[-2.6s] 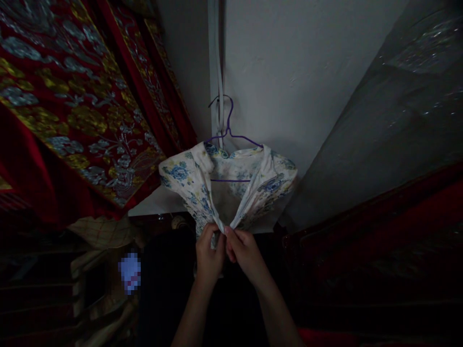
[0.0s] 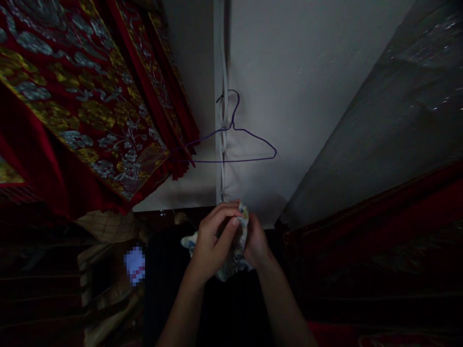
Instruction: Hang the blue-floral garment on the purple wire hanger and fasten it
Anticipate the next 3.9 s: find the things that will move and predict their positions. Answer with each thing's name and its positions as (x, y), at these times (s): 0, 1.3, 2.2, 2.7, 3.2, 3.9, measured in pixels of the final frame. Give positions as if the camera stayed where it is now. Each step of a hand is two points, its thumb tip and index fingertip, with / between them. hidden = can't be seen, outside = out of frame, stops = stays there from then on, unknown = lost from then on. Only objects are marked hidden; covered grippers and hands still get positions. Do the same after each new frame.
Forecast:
blue-floral white garment: (230, 246) (226, 209) (251, 192) (235, 195) (260, 190) (175, 223)
purple wire hanger: (231, 141) hidden (230, 132) (230, 136) (252, 116) (157, 184)
right hand: (242, 204)/(226, 210) (254, 170)/(252, 173) (298, 148)/(295, 160) unknown

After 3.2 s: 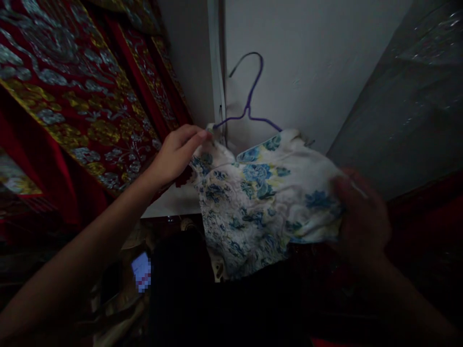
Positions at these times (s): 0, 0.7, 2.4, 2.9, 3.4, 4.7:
blue-floral white garment: (257, 198) (172, 232) (237, 193) (235, 192) (230, 193) (222, 200)
purple wire hanger: (247, 125) (157, 194) (225, 154) stops
left hand: (205, 130)/(212, 139) (158, 189)/(156, 200) (241, 243)/(237, 254) (238, 243)/(233, 256) (232, 244)/(230, 257) (241, 249)/(235, 242)

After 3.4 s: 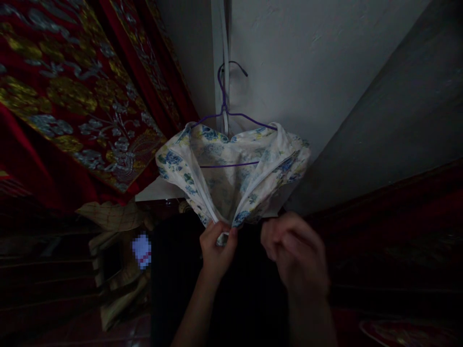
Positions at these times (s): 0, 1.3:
blue-floral white garment: (231, 175) (223, 183)
left hand: (234, 228)/(231, 240) (243, 231)/(236, 225)

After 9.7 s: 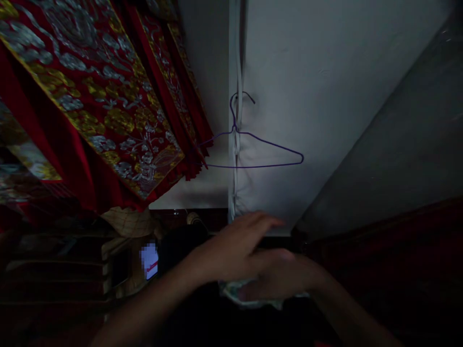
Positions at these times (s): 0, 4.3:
blue-floral white garment: (250, 294) (234, 202)
purple wire hanger: (239, 146) (261, 150)
left hand: (277, 252)/(277, 234) (199, 195)/(215, 207)
right hand: (246, 256)/(246, 256) (281, 179)/(291, 163)

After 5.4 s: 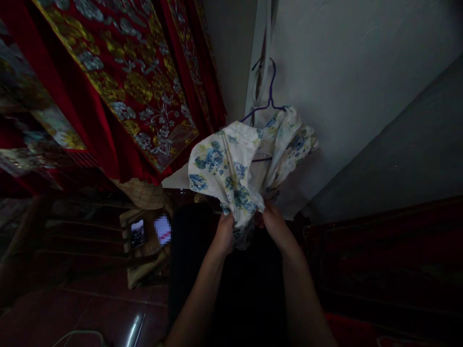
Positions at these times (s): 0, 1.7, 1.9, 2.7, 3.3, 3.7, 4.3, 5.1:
blue-floral white garment: (245, 172) (255, 177) (247, 172) (259, 218) (257, 214) (239, 197) (255, 195) (266, 183)
purple wire hanger: (269, 114) (269, 114) (269, 114) (269, 114) (269, 114) (269, 114) (276, 127) (265, 119)
left hand: (241, 209)/(241, 205) (270, 129)/(266, 133) (191, 115)/(197, 121) (250, 197)/(256, 204) (237, 210)/(234, 214) (208, 187)/(210, 190) (212, 144)/(228, 136) (216, 119)/(214, 129)
right hand: (255, 200)/(253, 210) (265, 143)/(261, 160) (252, 174)/(251, 188) (270, 192)/(248, 207) (265, 185)/(260, 183) (266, 160)/(263, 164) (296, 174)/(286, 167) unknown

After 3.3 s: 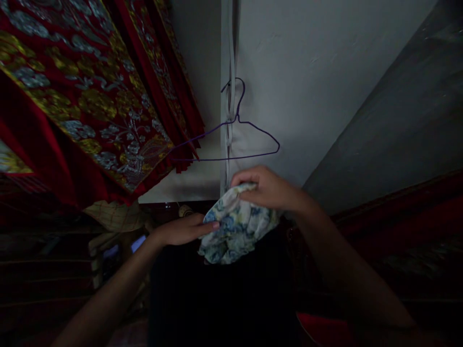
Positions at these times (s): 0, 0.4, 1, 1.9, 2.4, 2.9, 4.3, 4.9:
blue-floral white garment: (235, 227) (219, 209) (233, 206) (243, 192) (254, 177) (207, 272) (227, 159) (240, 181)
purple wire hanger: (233, 137) (233, 137) (244, 140) (234, 132) (257, 103) (196, 193) (214, 103) (232, 138)
left hand: (216, 224)/(213, 229) (186, 202)/(189, 204) (186, 158)/(202, 148) (189, 132)/(188, 142) (182, 116)/(185, 110) (205, 182)/(213, 186) (230, 188)/(235, 185) (238, 225)/(228, 227)
right hand: (239, 196)/(234, 194) (243, 169)/(240, 173) (269, 182)/(260, 175) unknown

